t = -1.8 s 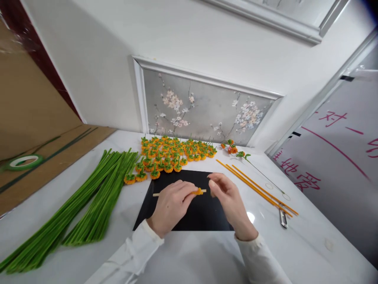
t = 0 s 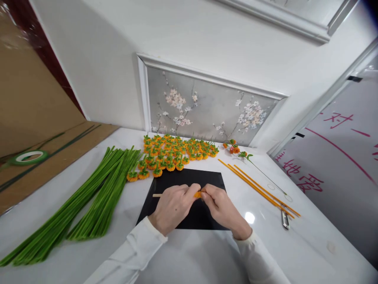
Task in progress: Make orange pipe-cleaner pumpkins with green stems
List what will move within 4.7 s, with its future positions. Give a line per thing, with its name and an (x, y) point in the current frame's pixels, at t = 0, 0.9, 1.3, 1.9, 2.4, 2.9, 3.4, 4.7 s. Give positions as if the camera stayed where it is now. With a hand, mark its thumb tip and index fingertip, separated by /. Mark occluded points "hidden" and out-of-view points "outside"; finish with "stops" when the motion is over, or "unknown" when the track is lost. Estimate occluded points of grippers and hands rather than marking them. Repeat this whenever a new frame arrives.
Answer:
coiled orange pipe cleaner: (197, 195) (196, 192) (196, 196) (198, 195) (203, 195) (203, 196) (201, 198) (200, 203)
thin wooden stick: (178, 195) (185, 193) (186, 196) (188, 195) hidden hidden hidden hidden
left hand: (195, 193)/(196, 194) (190, 191)/(195, 192) (195, 200)/(202, 194) (195, 195)/(197, 195) (196, 196)/(194, 201) (195, 197)/(193, 202) (196, 198)/(193, 203) (194, 202)/(191, 209)
right hand: (203, 192)/(203, 202) (201, 196)/(199, 192) (204, 195)/(203, 203) (206, 192)/(206, 204) (203, 196)/(201, 199) (204, 199)/(200, 200) (204, 198)/(199, 200) (202, 200)/(196, 206)

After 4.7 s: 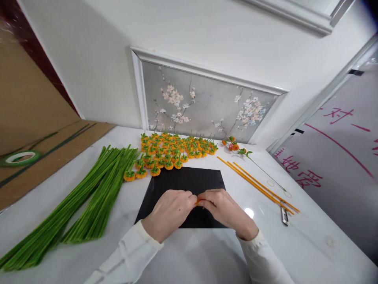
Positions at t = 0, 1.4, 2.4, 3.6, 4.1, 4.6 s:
coiled orange pipe cleaner: (199, 202) (199, 203) (194, 200) (197, 189) stops
left hand: (193, 202)/(190, 209) (192, 202)/(190, 209) (190, 198)/(186, 206) (189, 191)/(189, 194) (192, 190)/(193, 192) (189, 189)/(194, 192)
right hand: (201, 200)/(194, 205) (201, 201)/(195, 207) (197, 198)/(194, 202) (199, 192)/(196, 181) (206, 187)/(200, 187) (205, 188)/(200, 186)

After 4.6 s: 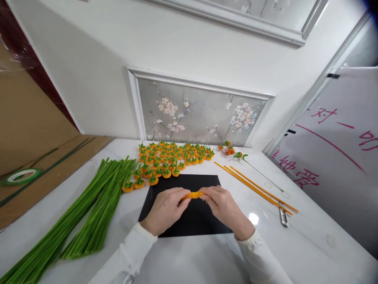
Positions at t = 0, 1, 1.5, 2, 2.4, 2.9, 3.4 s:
coiled orange pipe cleaner: (194, 195) (194, 200) (190, 203) (184, 199) (185, 203) (190, 212) (196, 217)
thin wooden stick: hidden (184, 202) (176, 205) (206, 194) (227, 179) (223, 186) (221, 191)
left hand: (187, 197)/(192, 199) (190, 203)/(197, 197) (193, 203)/(192, 208) (189, 200)/(187, 205) (192, 203)/(192, 208) (195, 214)/(201, 211) (202, 222)/(204, 219)
right hand: (202, 194)/(198, 193) (202, 205)/(202, 206) (201, 203)/(201, 212) (224, 190)/(227, 199) (242, 185)/(240, 191) (231, 187)/(231, 182) (98, 225)/(88, 231)

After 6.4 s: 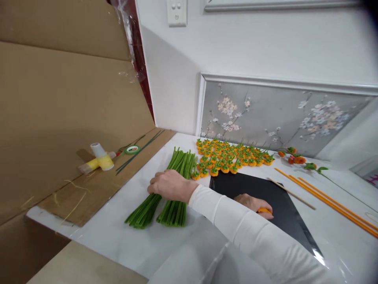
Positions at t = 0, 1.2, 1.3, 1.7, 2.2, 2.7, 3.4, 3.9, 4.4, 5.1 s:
coiled orange pipe cleaner: (264, 211) (263, 204) (263, 203) (260, 191) (260, 177) (263, 176) (244, 162) (272, 180) (266, 173) (267, 177)
green pipe cleaner: hidden (234, 141) (276, 149) (332, 209) (342, 200) (350, 199) (350, 188) (330, 195) (340, 198) (343, 200)
right hand: (157, 187)/(153, 192) (206, 168)/(201, 169) (243, 165)/(237, 167) (297, 195)/(285, 191) (305, 188)/(298, 186) (306, 190)/(301, 189) (348, 182)/(334, 179) (330, 193)/(314, 187) (324, 193)/(317, 185) (321, 194)/(311, 188)

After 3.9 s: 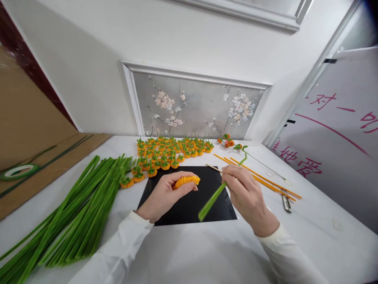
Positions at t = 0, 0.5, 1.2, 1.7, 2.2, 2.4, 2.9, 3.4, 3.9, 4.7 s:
coiled orange pipe cleaner: (187, 181) (181, 175) (183, 179) (199, 194) (198, 192) (200, 194) (192, 186) (194, 190) (197, 184) (194, 190)
green pipe cleaner: (227, 181) (234, 181) (237, 182) (234, 193) (235, 192) (233, 192) (228, 188) (228, 189) (234, 187) (225, 188)
left hand: (197, 183)/(199, 180) (187, 177)/(190, 180) (193, 181)/(195, 179) (203, 195)/(200, 210) (199, 194)/(200, 199) (202, 196)/(201, 205) (194, 189)/(197, 185) (196, 195)/(200, 187) (193, 188)/(196, 183) (199, 196)/(202, 185)
right hand: (228, 179)/(217, 178) (227, 180)/(221, 175) (225, 181)/(219, 178) (216, 190)/(212, 190) (220, 187)/(214, 188) (217, 189)/(211, 189) (217, 187)/(212, 182) (215, 187)/(210, 188) (220, 183)/(215, 182) (216, 187)/(211, 185)

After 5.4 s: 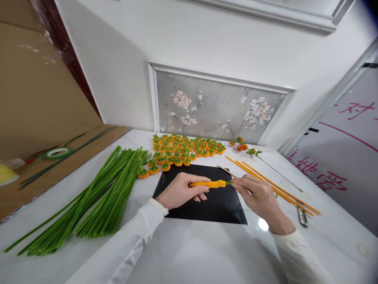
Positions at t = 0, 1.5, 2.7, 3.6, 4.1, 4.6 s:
coiled orange pipe cleaner: (209, 184) (218, 180) (224, 189) (218, 189) (220, 193) (216, 197)
green pipe cleaner: (239, 185) (243, 184) (243, 197) (246, 196) (247, 198) (243, 191)
left hand: (209, 188)/(212, 181) (208, 187)/(209, 178) (216, 190)/(218, 186) (216, 189)/(220, 188) (210, 193)/(217, 192) (217, 200)/(214, 208)
right hand: (236, 184)/(231, 185) (238, 183)/(233, 181) (223, 192)/(217, 187) (227, 193)/(216, 185) (220, 199)/(218, 178) (222, 194)/(218, 189)

